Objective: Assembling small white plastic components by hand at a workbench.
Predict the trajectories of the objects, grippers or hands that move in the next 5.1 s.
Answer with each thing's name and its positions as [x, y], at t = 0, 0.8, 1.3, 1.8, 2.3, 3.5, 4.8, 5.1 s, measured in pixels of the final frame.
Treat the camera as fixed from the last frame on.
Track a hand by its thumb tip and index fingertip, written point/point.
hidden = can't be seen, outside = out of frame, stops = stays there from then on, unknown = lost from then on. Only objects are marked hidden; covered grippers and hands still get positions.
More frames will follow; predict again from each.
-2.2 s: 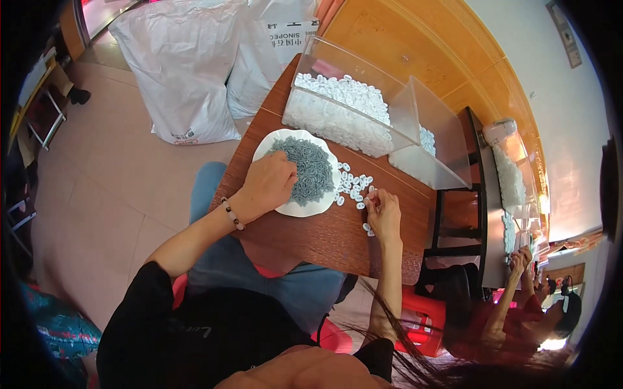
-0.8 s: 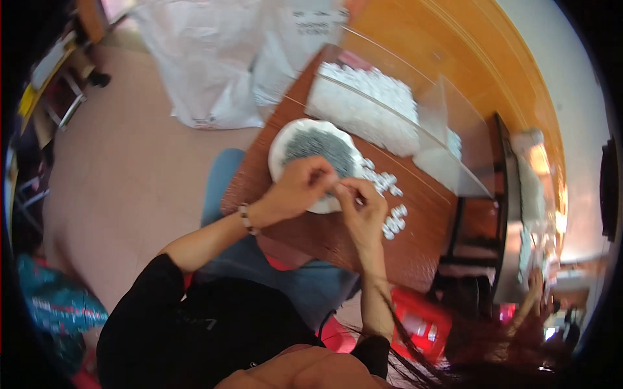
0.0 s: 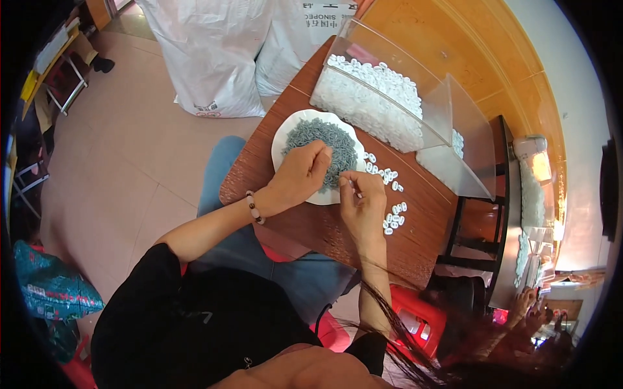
white oval plastic base: hidden hidden hidden hidden [359, 218] [359, 238] [348, 230] [345, 228]
left hand: [331, 156]/[323, 165] [346, 178]/[334, 184] [348, 185]/[332, 193] [346, 191]/[341, 202] [337, 235]/[335, 239] [335, 243]/[331, 246] [341, 228]/[339, 228] [338, 228]/[337, 227]
right hand: [346, 182]/[348, 181] [345, 192]/[351, 189] [352, 193]/[354, 193] [349, 197]/[353, 196] [354, 220]/[358, 213] [360, 238]/[359, 233] [352, 232]/[350, 228] [349, 231]/[348, 227]

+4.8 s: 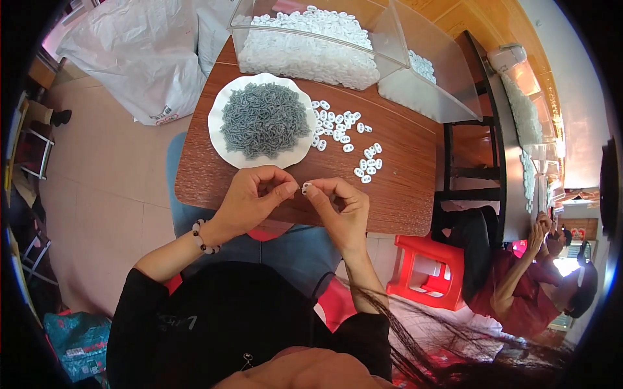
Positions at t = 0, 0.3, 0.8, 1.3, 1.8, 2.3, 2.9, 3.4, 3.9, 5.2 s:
white oval plastic base: [307, 188] [303, 187] [305, 187] [298, 188] [295, 189] [295, 189] [305, 183] [309, 183] [346, 207] [372, 203]
small gray plastic pin: [299, 189] [297, 188] [298, 187] [294, 188] [292, 188] [296, 186] [300, 184] [300, 184] [339, 206] [366, 201]
left hand: [296, 188]/[296, 188] [293, 189]/[295, 188] [292, 188]/[293, 189] [290, 189]/[290, 190] [289, 190]/[288, 190] [289, 190]/[290, 191] [289, 175]/[297, 184] [281, 182]/[291, 182] [294, 66]/[298, 53] [328, 180]/[335, 170]
right hand: [311, 190]/[308, 185] [308, 189]/[306, 185] [309, 190]/[308, 185] [305, 191]/[304, 186] [301, 191]/[300, 187] [299, 193]/[298, 189] [310, 184]/[307, 181] [314, 187]/[311, 182] [351, 209]/[348, 204] [377, 205]/[374, 201]

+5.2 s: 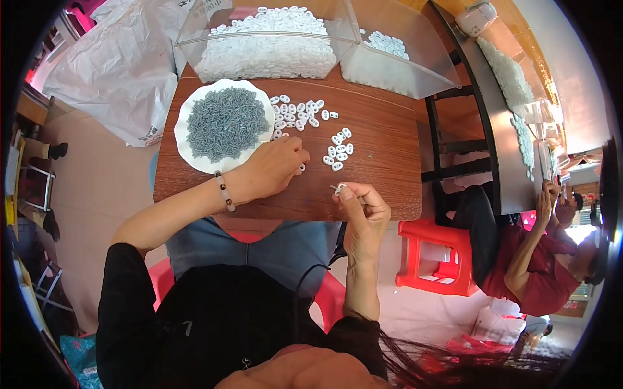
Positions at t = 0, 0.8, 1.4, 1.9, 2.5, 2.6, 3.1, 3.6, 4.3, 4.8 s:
white oval plastic base: [340, 189] [335, 186] [321, 186] [311, 193] [302, 199] [302, 199] [299, 199] stops
small gray plastic pin: [333, 188] [329, 184] [316, 185] [305, 190] [295, 197] stops
white oval plastic cover: [301, 168] [304, 168] [308, 197] [298, 193] [282, 193] stops
left hand: [299, 172]/[304, 162] [306, 166]/[308, 172] [307, 194]/[310, 190] [292, 192]/[303, 189] [273, 190]/[283, 187] [273, 190]/[283, 187] [275, 192]/[285, 188] stops
right hand: [345, 191]/[342, 187] [340, 188]/[337, 183] [330, 186]/[321, 186] [317, 194]/[313, 190] [306, 203]/[307, 197] [306, 203]/[306, 198] stops

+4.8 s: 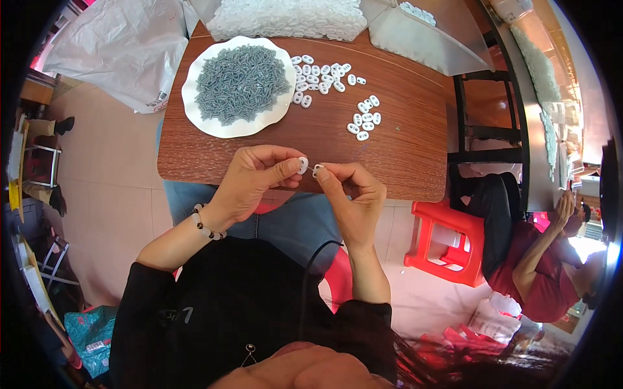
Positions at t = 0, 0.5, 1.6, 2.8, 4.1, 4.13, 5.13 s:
white oval plastic cover: [302, 164] [301, 166] [295, 178] [296, 177] hidden hidden [291, 161]
left hand: [294, 164]/[302, 158] [294, 167]/[301, 159] [300, 165]/[302, 168] [297, 165]/[304, 169] [310, 174]/[315, 168] [309, 174]/[315, 168] [283, 157]/[293, 159]

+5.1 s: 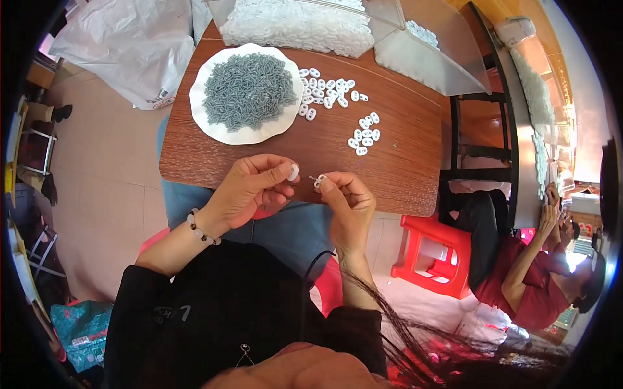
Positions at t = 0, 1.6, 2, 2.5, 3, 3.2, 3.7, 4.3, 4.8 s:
white oval plastic cover: [293, 172] [312, 167] [305, 163] [289, 162] [296, 173] [297, 172] [295, 173] [296, 173] [298, 177]
left hand: [286, 167]/[295, 170] [311, 171]/[316, 174] [303, 167]/[309, 166] [280, 160]/[292, 164] [286, 172]/[295, 172] [287, 172]/[296, 171] [286, 175]/[295, 170] [286, 174]/[294, 171] [291, 181]/[297, 175]
right hand: [326, 182]/[324, 178] [328, 178]/[326, 178] [334, 178]/[330, 174] [316, 184]/[315, 178] [319, 184]/[318, 180] [319, 182]/[319, 179] [317, 183]/[317, 180] stops

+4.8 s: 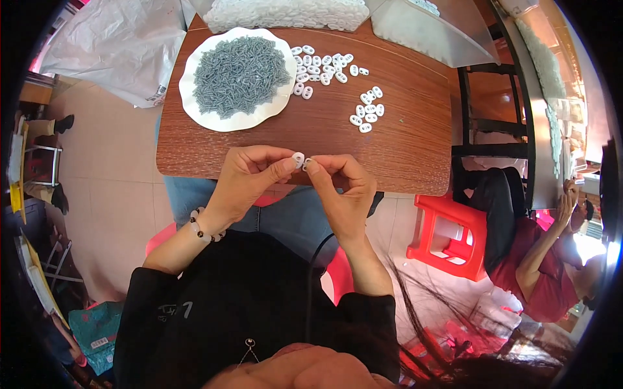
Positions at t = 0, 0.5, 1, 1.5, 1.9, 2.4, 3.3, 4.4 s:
white oval plastic base: [308, 163] [301, 186] [301, 193] [298, 196] [295, 204] [298, 207] [309, 164] hidden
white oval plastic cover: [298, 159] [295, 179] [297, 189] [294, 193] [291, 202] [296, 206] [309, 162] hidden
left hand: [290, 164]/[297, 157] [290, 176]/[297, 178] [291, 191]/[286, 203] [289, 199]/[292, 208] [286, 205]/[280, 222] [288, 207]/[280, 229] [303, 167]/[307, 175] [305, 129]/[301, 128]
right hand: [313, 166]/[314, 163] [300, 190]/[294, 156] [303, 200]/[282, 171] [297, 203]/[281, 180] [293, 212]/[280, 190] [295, 213]/[283, 193] [336, 168]/[300, 147] [370, 101]/[367, 100]

